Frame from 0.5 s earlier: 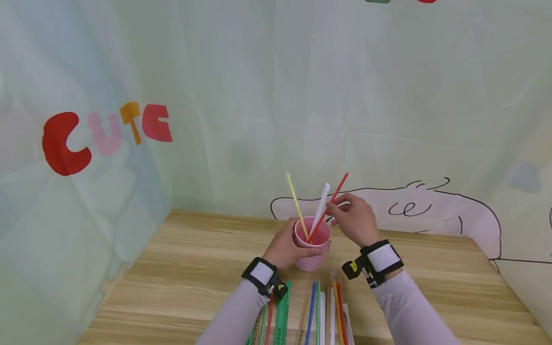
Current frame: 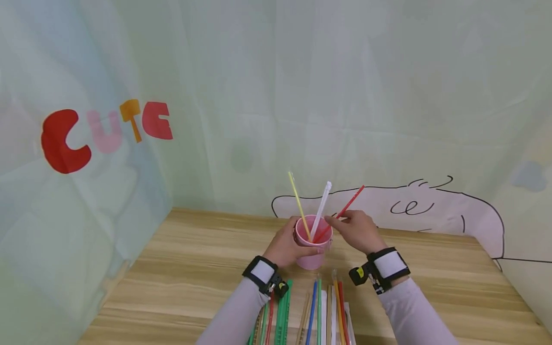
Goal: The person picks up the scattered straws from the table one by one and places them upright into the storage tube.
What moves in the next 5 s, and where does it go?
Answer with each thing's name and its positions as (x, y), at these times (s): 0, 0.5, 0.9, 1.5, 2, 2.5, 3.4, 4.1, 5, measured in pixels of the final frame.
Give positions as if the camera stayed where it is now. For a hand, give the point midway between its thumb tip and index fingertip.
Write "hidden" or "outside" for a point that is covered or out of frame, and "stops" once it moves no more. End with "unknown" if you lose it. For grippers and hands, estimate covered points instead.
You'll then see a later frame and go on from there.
green wrapped straw: hidden hidden hidden (256, 322) (256, 322) (256, 322) (254, 278) (295, 199) (295, 216)
left hand: (304, 233) (304, 233) (300, 234) (295, 231) (262, 248) (245, 299) (240, 236) (269, 173) (284, 226)
right hand: (321, 218) (312, 227) (298, 232) stops

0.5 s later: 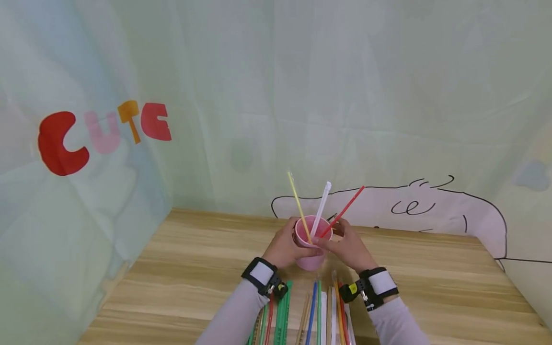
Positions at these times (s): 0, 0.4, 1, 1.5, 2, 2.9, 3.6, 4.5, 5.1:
green wrapped straw: hidden hidden (255, 324) (255, 324) (255, 324) (252, 280) (293, 200) (295, 216) (295, 216)
left hand: (304, 234) (300, 235) (295, 232) (261, 249) (244, 300) (239, 237) (268, 174) (283, 227) (305, 236)
right hand: (312, 227) (297, 233) stops

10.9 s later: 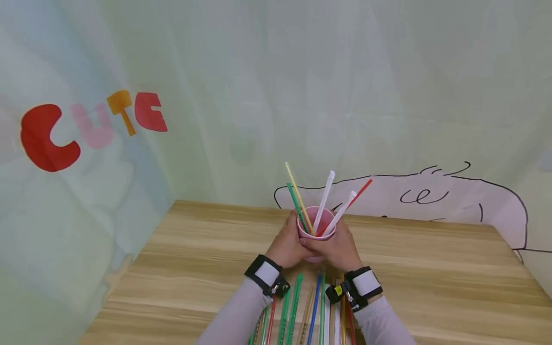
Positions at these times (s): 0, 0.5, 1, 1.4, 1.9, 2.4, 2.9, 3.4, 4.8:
green wrapped straw: (254, 332) (254, 332) (258, 321) (256, 313) (276, 267) (291, 196) (299, 212) (296, 212) (293, 210)
left hand: (302, 228) (267, 240) (256, 282) (254, 272) (250, 210) (247, 165) (273, 187) (279, 201) (309, 220)

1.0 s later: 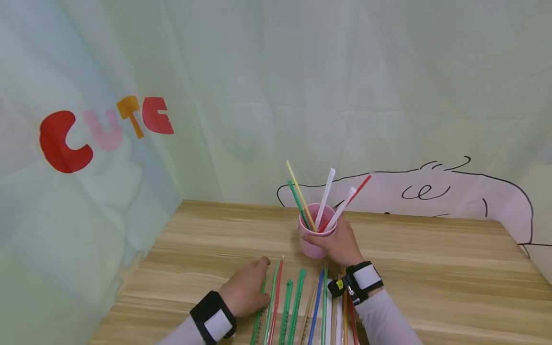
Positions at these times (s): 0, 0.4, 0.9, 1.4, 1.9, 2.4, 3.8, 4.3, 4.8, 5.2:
green wrapped straw: (259, 311) (257, 304) (273, 258) (286, 191) (297, 208) stops
red wrapped straw: (354, 322) (354, 322) (354, 322) (354, 322) (354, 322) (354, 322) (354, 322) (354, 322) (354, 322) (352, 309)
left hand: (259, 277) (257, 267) (252, 207) (247, 164) (274, 185) (280, 199) (311, 217) stops
right hand: (298, 221) (299, 221) (299, 221) (298, 222) (299, 221) (300, 221) (305, 221) (313, 226) (342, 298) (340, 312)

